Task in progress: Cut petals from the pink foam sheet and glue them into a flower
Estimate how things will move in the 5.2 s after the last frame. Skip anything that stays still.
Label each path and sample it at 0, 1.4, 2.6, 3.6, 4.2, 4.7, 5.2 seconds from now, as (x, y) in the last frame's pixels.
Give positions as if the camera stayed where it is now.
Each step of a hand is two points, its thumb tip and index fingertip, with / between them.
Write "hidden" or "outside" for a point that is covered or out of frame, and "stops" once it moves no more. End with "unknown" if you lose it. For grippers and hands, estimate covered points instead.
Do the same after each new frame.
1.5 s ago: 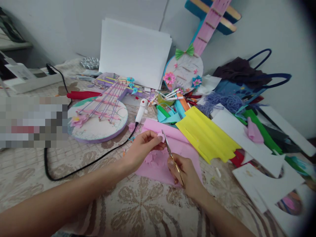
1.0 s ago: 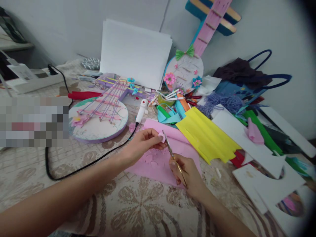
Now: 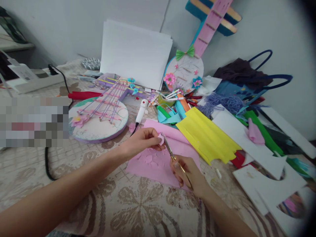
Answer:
gold-handled scissors: (173, 157) (173, 157) (180, 148) (172, 157) (172, 157) (172, 157) (180, 148)
small pink foam petal: (161, 139) (161, 139) (168, 150) (160, 137) (160, 137) (160, 137) (167, 156)
left hand: (165, 140)/(159, 142) (164, 140)/(159, 142) (170, 151)/(166, 153) (163, 139)/(157, 143) (163, 140)/(157, 143) (163, 139)/(156, 142) (171, 159)/(164, 158)
right hand: (172, 161)/(175, 173) (170, 162)/(175, 174) (170, 156)/(171, 158) (167, 162)/(173, 171) (166, 162)/(173, 171) (166, 162)/(173, 171) (169, 158)/(171, 158)

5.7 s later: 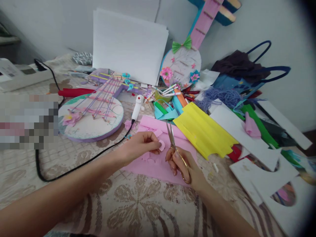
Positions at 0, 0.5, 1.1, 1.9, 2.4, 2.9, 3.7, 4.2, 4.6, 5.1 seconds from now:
small pink foam petal: (161, 145) (157, 139) (157, 138) (156, 138) (156, 138) (156, 138) (162, 152) (163, 152) (164, 152) (162, 158)
left hand: (164, 145)/(160, 147) (158, 138)/(155, 140) (158, 137)/(153, 139) (158, 138)/(153, 139) (158, 137)/(153, 139) (158, 137)/(152, 139) (164, 152)/(159, 152) (165, 149)/(164, 151) (166, 152)/(162, 154) (164, 158)/(162, 158)
right hand: (171, 151)/(170, 162) (169, 157)/(170, 168) (168, 157)/(173, 169) (167, 158)/(173, 169) (167, 158)/(173, 170) (166, 158)/(173, 169) (163, 158)/(166, 159) (165, 157)/(168, 160) (165, 158)/(167, 161) (165, 157)/(167, 158)

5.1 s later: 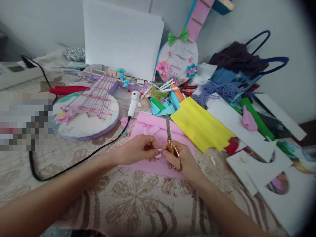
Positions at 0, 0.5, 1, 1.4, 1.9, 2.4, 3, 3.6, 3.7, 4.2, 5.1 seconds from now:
gold-handled scissors: (170, 142) (168, 143) (174, 139) (172, 140) (165, 148) stops
small pink foam petal: (159, 154) (157, 156) (160, 145) (159, 143) (153, 130) stops
left hand: (161, 153)/(158, 154) (159, 150)/(160, 149) (162, 147)/(158, 148) (161, 144)/(157, 146) (155, 130)/(149, 133) (155, 130)/(148, 133) (155, 130)/(149, 133) (155, 130)/(149, 133) (155, 129)/(149, 133) (154, 128)/(149, 131) (152, 127)/(149, 130)
right hand: (162, 153)/(164, 154) (162, 156)/(163, 156) (165, 147)/(166, 150) (164, 147)/(165, 153) (161, 151)/(164, 160) (160, 153)/(165, 162) stops

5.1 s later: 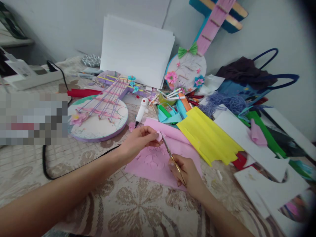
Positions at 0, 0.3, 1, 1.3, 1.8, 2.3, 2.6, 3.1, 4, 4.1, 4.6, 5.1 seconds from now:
right hand: (166, 161)/(173, 171) (172, 161)/(171, 174) (170, 161)/(174, 173) (175, 154)/(172, 168) (172, 160)/(170, 170) (167, 161)/(170, 173) (167, 160)/(169, 173) (165, 161)/(170, 172) (165, 163)/(171, 172) (165, 163)/(171, 172) (164, 162)/(170, 172) (175, 154)/(170, 169)

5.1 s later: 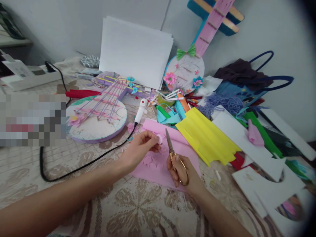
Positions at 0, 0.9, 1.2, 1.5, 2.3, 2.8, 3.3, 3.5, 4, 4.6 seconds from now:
gold-handled scissors: (172, 154) (179, 148) (180, 148) (180, 149) (182, 148) (173, 156) (169, 158) stops
small pink foam petal: (159, 140) (165, 150) (167, 152) (167, 153) (166, 151) (160, 139) stops
left hand: (160, 137)/(157, 142) (168, 150)/(162, 153) (169, 151)/(164, 155) (169, 151)/(165, 156) (169, 151)/(164, 155) (162, 140)/(157, 144) stops
right hand: (174, 154)/(169, 169) (169, 157)/(169, 159) (171, 158)/(172, 161) (171, 158)/(171, 162) (175, 151)/(173, 161) (173, 159)/(170, 171) (167, 162)/(171, 173) (166, 161)/(171, 173) stops

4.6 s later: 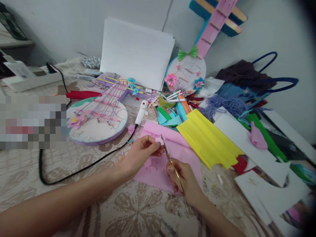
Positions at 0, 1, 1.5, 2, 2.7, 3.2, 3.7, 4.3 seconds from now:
gold-handled scissors: (170, 161) (179, 155) (172, 162) (173, 162) (173, 162) (185, 151) (184, 151) (187, 148)
small pink foam petal: (159, 140) (166, 154) (162, 145) (161, 145) (161, 145) hidden hidden hidden
left hand: (162, 143)/(157, 147) (168, 153)/(163, 157) (163, 144)/(159, 148) (163, 144)/(159, 148) (163, 145)/(159, 148) (150, 132)/(150, 134) (161, 139)/(158, 137) (160, 138)/(159, 139)
right hand: (165, 166)/(170, 176) (175, 158)/(172, 167) (170, 165)/(172, 177) (168, 166)/(173, 177) (167, 167)/(173, 177) (185, 152)/(180, 164) (183, 151)/(179, 162) (186, 150)/(179, 160)

